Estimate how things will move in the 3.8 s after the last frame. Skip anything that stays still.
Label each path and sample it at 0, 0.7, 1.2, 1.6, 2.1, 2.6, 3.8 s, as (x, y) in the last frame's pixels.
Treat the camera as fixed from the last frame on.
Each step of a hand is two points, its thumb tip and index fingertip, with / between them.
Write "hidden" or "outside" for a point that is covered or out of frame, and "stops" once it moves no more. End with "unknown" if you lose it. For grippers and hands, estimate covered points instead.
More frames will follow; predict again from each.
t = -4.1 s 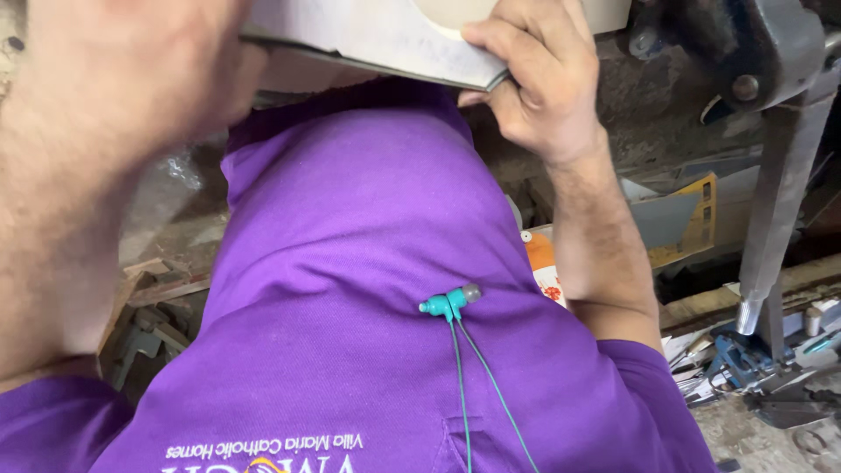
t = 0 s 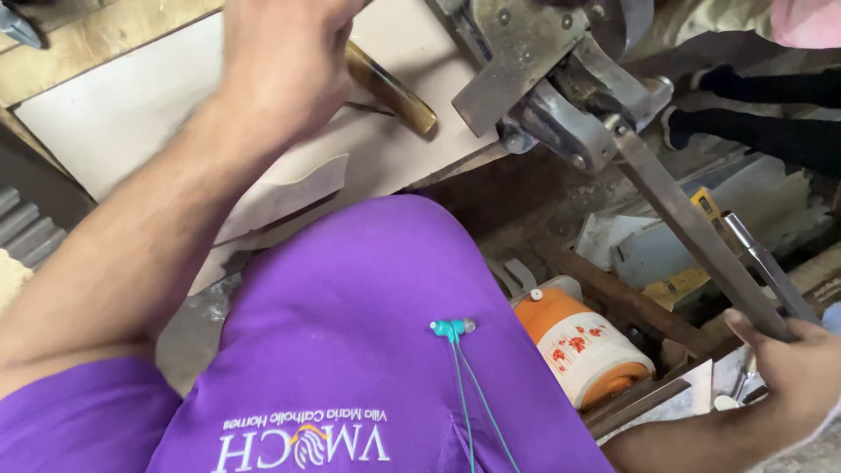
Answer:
white curved wooden template: (276, 200) (276, 200) (375, 126) (385, 130) (380, 129) (377, 125) (358, 134)
dark bent steel strip: hidden (376, 139) (376, 147) (378, 156) (378, 158) (374, 155) (376, 164)
long metal bender lever: (703, 236) (755, 219) stops
right hand: (726, 319)/(754, 328) (455, 149)/(448, 76) (470, 112)/(449, 93) (473, 110)/(444, 95) (475, 113)/(451, 97) (458, 122)/(443, 100) (447, 124)/(436, 103)

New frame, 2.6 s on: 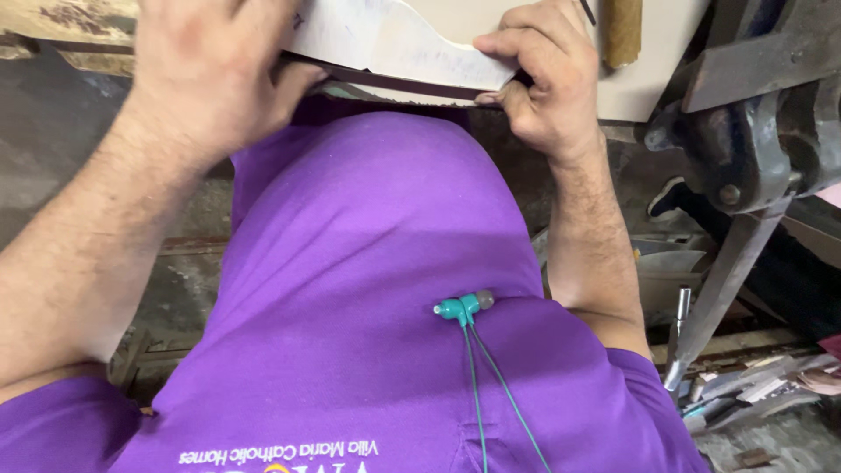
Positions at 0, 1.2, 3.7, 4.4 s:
white curved wooden template: (381, 38) (366, 42) (499, 182) (499, 182)
dark bent steel strip: (381, 80) (378, 92) outside outside
left hand: (300, 71)/(292, 9) (342, 100)/(344, 83) outside (434, 21)/outside
right hand: (490, 81)/(489, 45) (476, 77)/(479, 46) (704, 247)/(796, 238) (491, 79)/(499, 11)

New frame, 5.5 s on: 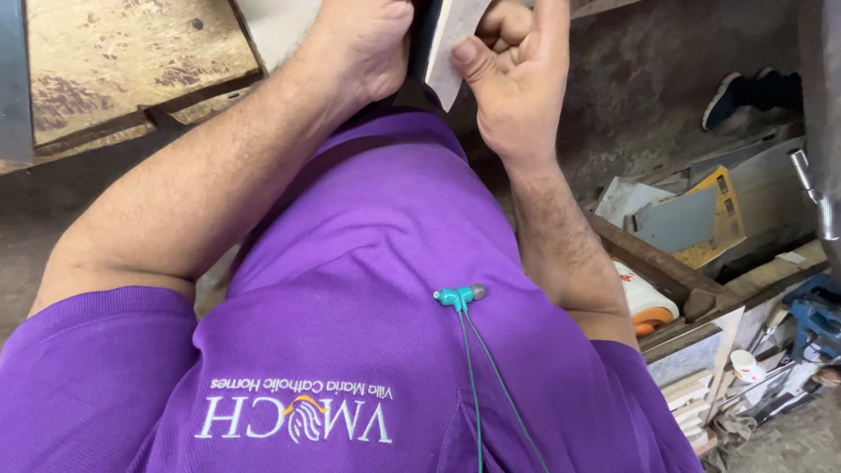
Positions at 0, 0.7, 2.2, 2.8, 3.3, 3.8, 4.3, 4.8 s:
white curved wooden template: (457, 24) (478, 18) (503, 27) (499, 3) outside outside outside outside
dark bent steel strip: (424, 24) (432, 18) (452, 23) (448, 16) outside outside outside hidden
long metal bender lever: (825, 118) (825, 118) (825, 118) (825, 118) (825, 118) (825, 118) (825, 118) (781, 186)
left hand: outside outside (453, 16)/(443, 22) outside outside outside outside unknown
right hand: (461, 40)/outside (454, 58)/outside (468, 35)/(482, 18) (432, 71)/outside (421, 87)/outside (444, 94)/(472, 16) (715, 180)/(788, 164) (767, 287)/(780, 288)

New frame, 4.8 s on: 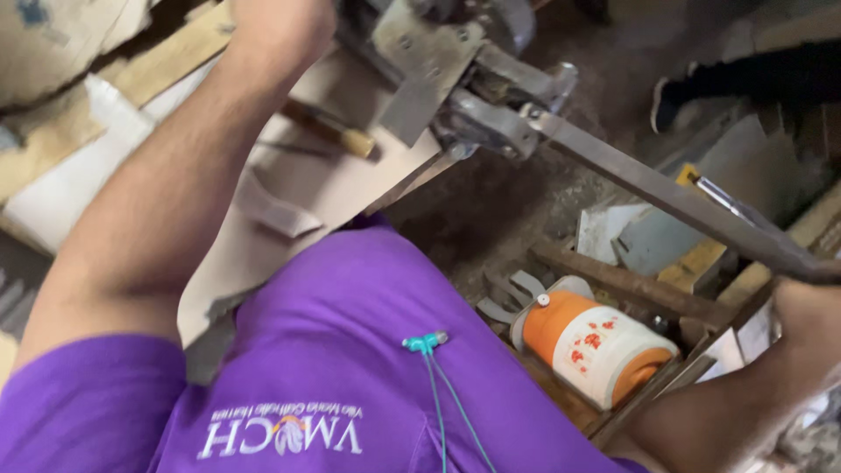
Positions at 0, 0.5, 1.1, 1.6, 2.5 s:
white curved wooden template: (243, 194) (243, 194) (243, 194) (243, 194) (262, 91)
dark bent steel strip: hidden hidden outside outside (120, 95)
long metal bender lever: (690, 208) (647, 205) (641, 191) (711, 211) (711, 211)
right hand: (785, 281)/(802, 277) (685, 265)/(719, 258) (671, 243)/(697, 240) (538, 195)/(569, 167) (300, 222)/(300, 144)

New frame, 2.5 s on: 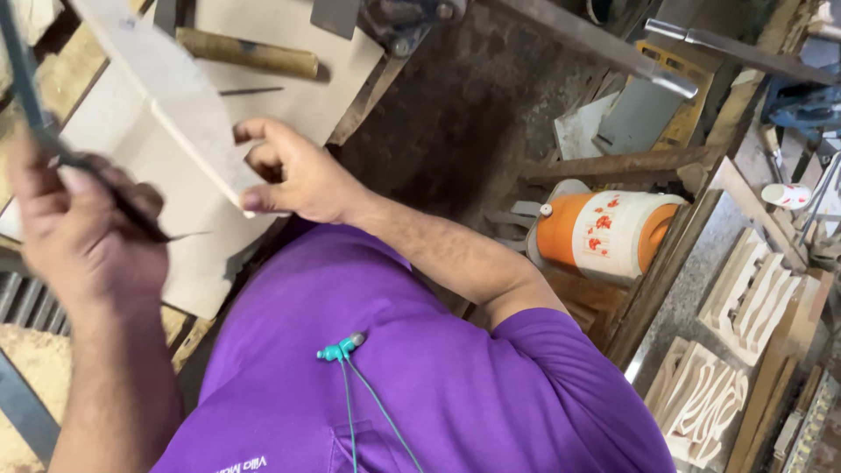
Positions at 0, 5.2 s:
white curved wooden template: (160, 85) (185, 230)
long metal bender lever: (585, 37) (586, 112)
right hand: (241, 203)/(229, 139) (634, 165)/(662, 156)

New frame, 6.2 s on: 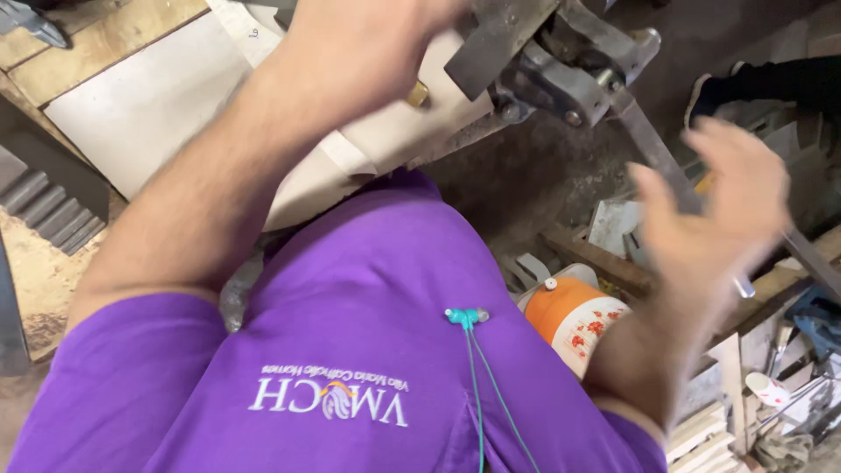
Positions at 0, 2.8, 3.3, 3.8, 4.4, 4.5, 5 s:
white curved wooden template: (331, 145) (404, 112) (430, 79) (412, 113) (418, 105) (417, 104) (417, 96)
dark bent steel strip: hidden hidden (395, 76) (388, 131) (394, 121) (394, 110) (388, 104)
right hand: (640, 184)/(690, 154) (382, 161)/(407, 123) (391, 156)/(419, 117) (411, 135)/(414, 111) (389, 157)/(419, 119) (387, 163)/(418, 124) (385, 171)/(416, 135)

